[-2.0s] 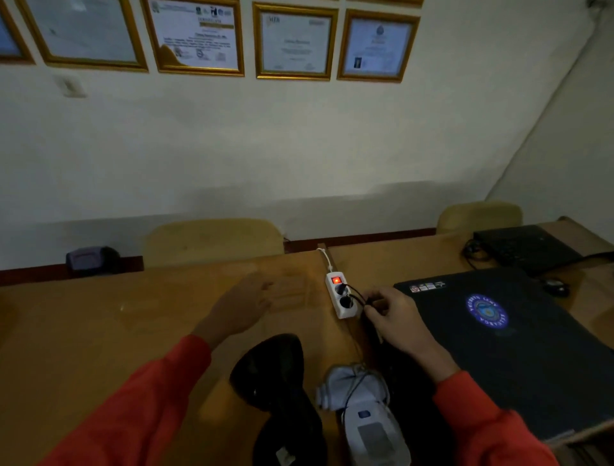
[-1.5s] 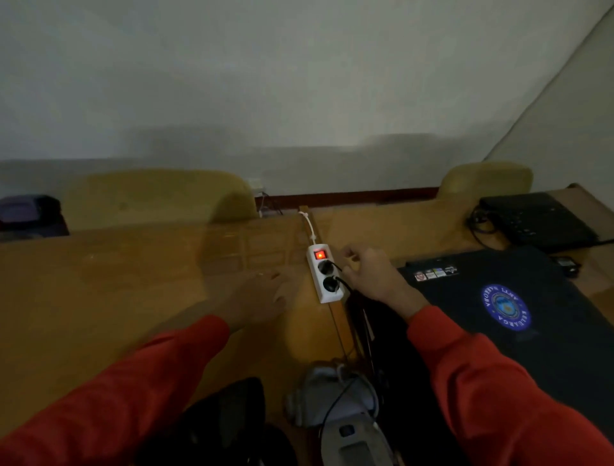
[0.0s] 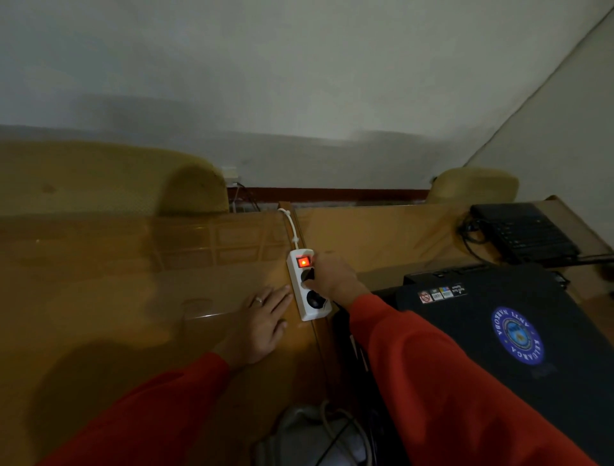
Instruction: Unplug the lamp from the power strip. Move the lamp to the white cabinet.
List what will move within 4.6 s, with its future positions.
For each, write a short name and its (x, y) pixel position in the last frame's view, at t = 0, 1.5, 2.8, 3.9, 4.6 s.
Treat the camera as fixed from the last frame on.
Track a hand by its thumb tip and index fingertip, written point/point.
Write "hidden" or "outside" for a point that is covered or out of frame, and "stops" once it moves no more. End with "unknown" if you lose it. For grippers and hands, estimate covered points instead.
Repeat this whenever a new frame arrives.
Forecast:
black lamp cord with plug: (309, 277) (374, 410) outside hidden hidden
left hand: (284, 324)/(289, 298) (160, 423)/(174, 381) outside unknown
right hand: (304, 280)/(313, 268) (385, 422)/(383, 393) outside unknown

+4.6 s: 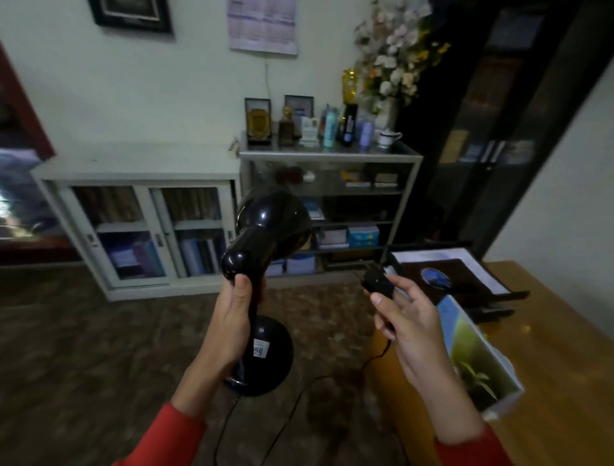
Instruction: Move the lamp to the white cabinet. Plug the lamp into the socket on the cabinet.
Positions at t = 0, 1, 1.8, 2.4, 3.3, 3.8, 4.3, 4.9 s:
black desk lamp: (253, 274) (141, 142) (156, 95) (174, 103) (183, 117) (186, 126) stops
black lamp cord with plug: (378, 282) (209, 132) (207, 98) (217, 104) (223, 118) (226, 126) (231, 137) (233, 145)
left hand: (248, 271)/(259, 259) (131, 130)/(150, 145) (145, 81)/(162, 87) (166, 90)/(180, 97) (176, 105)/(189, 120) (177, 141)/(177, 139) (205, 146)/(208, 142) (223, 159)/(227, 153)
right hand: (371, 298)/(379, 280) (209, 138)/(212, 131) (207, 103)/(208, 97) (215, 108)/(218, 104) (221, 120)/(225, 117) (226, 130)/(227, 125) (231, 139)/(234, 136) (233, 144)/(235, 145)

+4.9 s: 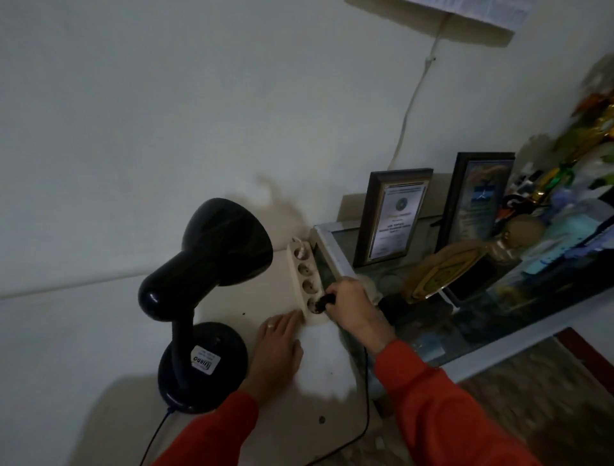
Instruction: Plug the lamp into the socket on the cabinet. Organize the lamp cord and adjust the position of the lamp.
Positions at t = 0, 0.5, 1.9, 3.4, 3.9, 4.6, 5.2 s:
black desk lamp: (187, 303) (187, 303) (187, 303) (187, 303) (187, 303) (199, 294) (197, 299)
black lamp cord with plug: (326, 301) (320, 305) (316, 301) (314, 304) (316, 304) (316, 304) outside
left hand: (297, 342)/(298, 310) (299, 340)/(295, 315) (298, 342)/(297, 315) (295, 344)/(299, 319) (241, 412)/(251, 408) (188, 399)/(177, 363) outside
right hand: (329, 302)/(326, 293) (330, 295)/(329, 298) (313, 296)/(317, 295) (315, 300)/(322, 301) (265, 384)/(262, 348) (233, 413)/(245, 374) outside

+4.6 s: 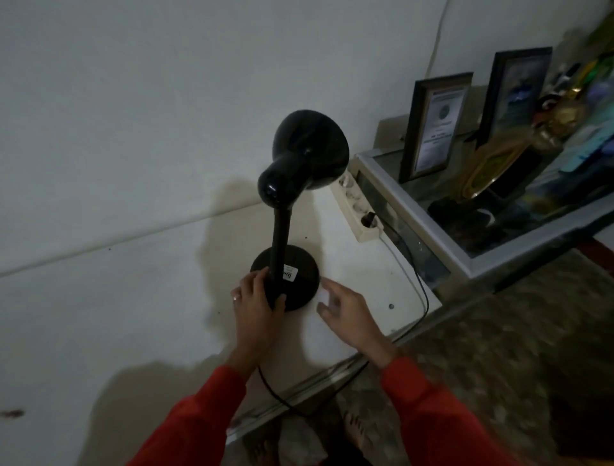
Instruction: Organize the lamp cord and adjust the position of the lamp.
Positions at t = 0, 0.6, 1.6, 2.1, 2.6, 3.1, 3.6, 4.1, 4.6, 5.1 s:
black desk lamp: (283, 207) (286, 207) (286, 207) (286, 207) (286, 210) (284, 215) (288, 215) (288, 217) (293, 218) (295, 217)
black lamp cord with plug: (368, 220) (358, 371) (304, 318) (309, 348) (353, 317) stops
left hand: (281, 300)/(266, 274) (294, 410)/(293, 396) (219, 344)/(217, 343) (236, 378)/(233, 363) (274, 290)/(266, 261) (278, 274)/(282, 269) (279, 275)/(285, 267) (277, 290)/(280, 266) stops
right hand: (321, 304)/(323, 277) (372, 355)/(385, 349) (349, 291)/(345, 299) (333, 292)/(347, 302) (290, 309)/(306, 256) (281, 309)/(304, 273) (286, 313)/(304, 280) (287, 312)/(310, 281) (284, 315)/(311, 269) (279, 315)/(312, 272)

